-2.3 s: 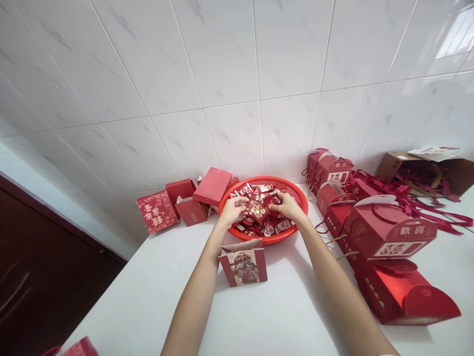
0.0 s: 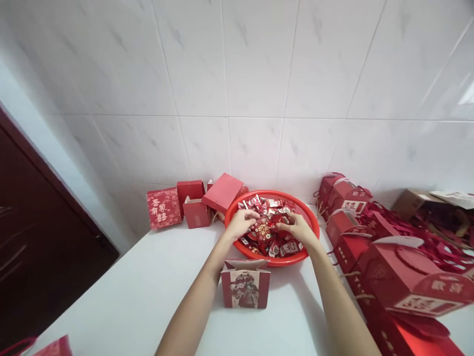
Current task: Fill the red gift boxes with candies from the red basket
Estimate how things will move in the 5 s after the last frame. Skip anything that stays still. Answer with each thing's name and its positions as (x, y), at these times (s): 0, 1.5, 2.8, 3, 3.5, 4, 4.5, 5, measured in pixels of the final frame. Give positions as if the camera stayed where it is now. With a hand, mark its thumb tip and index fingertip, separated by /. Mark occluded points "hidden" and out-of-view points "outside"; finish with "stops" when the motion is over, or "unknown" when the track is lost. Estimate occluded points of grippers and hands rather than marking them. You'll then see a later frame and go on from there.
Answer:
dark red candy packet with gold print: (262, 230) (265, 227) (263, 226) (262, 227) (262, 218) (257, 217) (253, 213) (253, 212)
left hand: (257, 221)/(259, 218) (260, 221)/(261, 217) (258, 220)/(259, 216) (257, 219)/(259, 216) (260, 218)/(260, 214) (267, 224)/(264, 219) (261, 217)/(259, 211) (262, 218)/(260, 213)
right hand: (274, 224)/(275, 217) (283, 215)/(283, 213) (281, 240)/(275, 233) (279, 227)/(274, 226) (270, 220)/(273, 220) (273, 217)/(273, 219) (285, 236)/(280, 229) (280, 244)/(274, 238)

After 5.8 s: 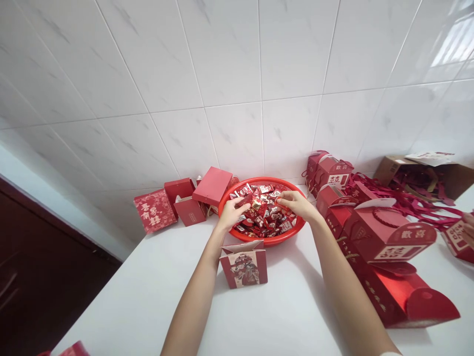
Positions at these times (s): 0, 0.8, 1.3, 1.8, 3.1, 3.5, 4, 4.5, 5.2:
dark red candy packet with gold print: (244, 201) (242, 201) (242, 201) (226, 203) (224, 281) (225, 282) (229, 253) (228, 232) (231, 229)
orange-red candy packet: hidden (284, 209) (285, 203) (294, 201) (251, 233) (246, 238) hidden hidden hidden
left hand: (254, 204)/(252, 201) (252, 203)/(251, 199) (251, 203)/(249, 200) (231, 205)/(231, 201) (223, 271)/(228, 272) (224, 271)/(231, 269) (222, 245)/(228, 242) (212, 230)/(216, 224) (220, 236)/(219, 224)
right hand: (276, 200)/(279, 204) (286, 223)/(282, 216) (277, 211)/(281, 209) (277, 210)/(276, 203) (248, 240)/(249, 239) (248, 240)/(246, 251) (235, 244)/(246, 253) (242, 234)/(247, 236) (240, 229)/(244, 234)

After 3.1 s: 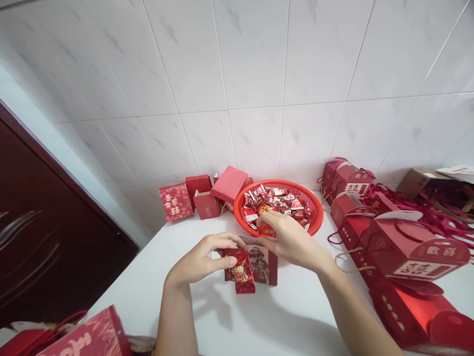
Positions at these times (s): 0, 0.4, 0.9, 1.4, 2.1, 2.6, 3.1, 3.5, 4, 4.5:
dark red candy packet with gold print: (240, 270) (241, 271) (245, 245) (245, 226) (249, 223) (266, 226) (259, 243) hidden hidden hidden
left hand: (240, 260)/(244, 262) (241, 261)/(246, 261) (240, 236)/(245, 235) (232, 222)/(234, 217) (238, 228)/(237, 218) (248, 241)/(250, 243) (252, 248)/(255, 234) (248, 242)/(247, 228) (249, 245)/(247, 246) (247, 252)/(243, 256)
right hand: (264, 235)/(265, 234) (263, 235)/(261, 245) (252, 237)/(261, 246) (258, 229)/(263, 232) (258, 224)/(261, 228) (275, 220)/(273, 217) (264, 231)/(257, 230) (269, 238)/(269, 233) (269, 243)/(271, 243) (267, 245)/(271, 251)

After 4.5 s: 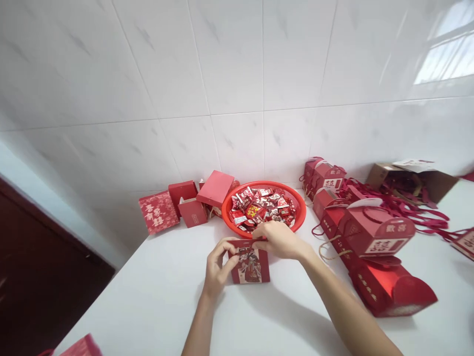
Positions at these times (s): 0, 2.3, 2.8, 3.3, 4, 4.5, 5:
red floral gift box with gold characters: (159, 212) hidden (179, 205) (253, 266) (259, 262) stops

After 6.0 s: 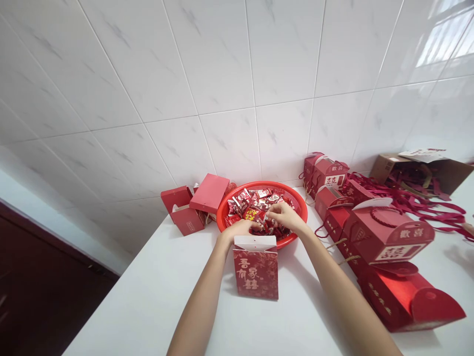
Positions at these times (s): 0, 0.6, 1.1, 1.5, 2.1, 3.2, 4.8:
left hand: (257, 240)/(263, 236) (258, 242)/(263, 236) (260, 242)/(263, 236) (257, 241)/(263, 236) (258, 242)/(263, 236) (251, 221)/(258, 221) unknown
right hand: (266, 214)/(270, 219) (264, 215)/(270, 219) (265, 215)/(270, 220) (264, 218)/(269, 222) (265, 231)/(262, 227) (265, 213)/(269, 212) (270, 197)/(276, 202)

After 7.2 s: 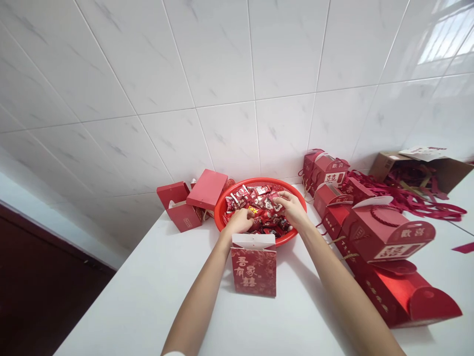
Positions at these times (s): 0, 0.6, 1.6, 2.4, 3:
left hand: (252, 221)/(256, 221) (246, 230)/(255, 231) (251, 232)/(262, 226) (249, 231)/(264, 224) (254, 229)/(263, 227)

